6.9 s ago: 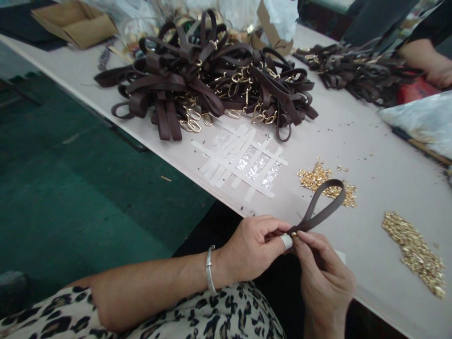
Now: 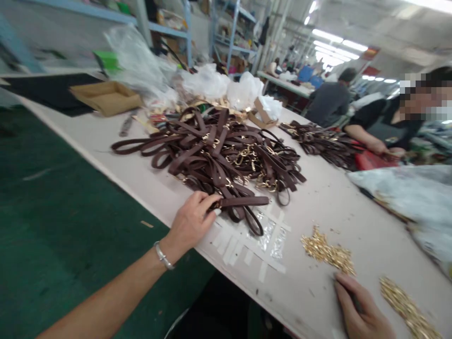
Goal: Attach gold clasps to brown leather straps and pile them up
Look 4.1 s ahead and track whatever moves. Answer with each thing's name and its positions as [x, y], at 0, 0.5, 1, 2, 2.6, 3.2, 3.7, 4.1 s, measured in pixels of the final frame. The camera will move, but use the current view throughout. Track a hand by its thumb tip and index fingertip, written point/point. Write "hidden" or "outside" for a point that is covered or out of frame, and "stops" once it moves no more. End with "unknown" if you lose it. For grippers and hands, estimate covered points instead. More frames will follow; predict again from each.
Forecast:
brown leather loop strap: [240, 202] [217, 247] [218, 262] [365, 318] [361, 323] [357, 328] [336, 309] [344, 309]
left hand: [216, 210]/[223, 198] [217, 214]/[232, 203] [220, 222]/[232, 221] outside/[350, 337] outside outside outside outside
right hand: [338, 292]/[338, 280] [321, 287]/[318, 264] [338, 288]/[335, 272] outside outside outside outside/[415, 331] outside/[392, 337]

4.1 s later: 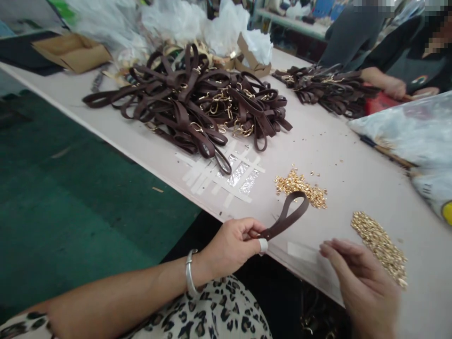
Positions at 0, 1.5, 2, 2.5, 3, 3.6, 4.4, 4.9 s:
brown leather loop strap: [284, 218] [299, 228] hidden hidden hidden hidden hidden hidden
brown leather loop strap: [218, 156] [218, 156] [227, 165] [276, 217] [262, 216] [266, 210] [282, 202] [296, 214]
left hand: [271, 248]/[272, 241] [268, 260]/[279, 253] [225, 160]/[232, 159] [262, 210]/[270, 205] [234, 194]/[245, 192] [225, 201]/[233, 202] [254, 234]/[276, 225] [261, 237]/[275, 232]

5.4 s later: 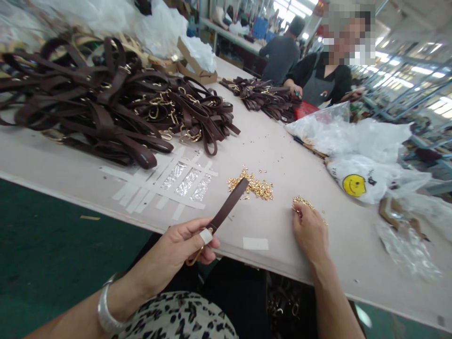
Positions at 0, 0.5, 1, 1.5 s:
left hand: [215, 234]/[220, 224] [210, 234]/[220, 218] [214, 242]/[212, 230] [202, 243]/[216, 237]
right hand: [297, 213]/[294, 207] [295, 208]/[291, 204] [241, 232]/[247, 223] [220, 241]/[220, 236]

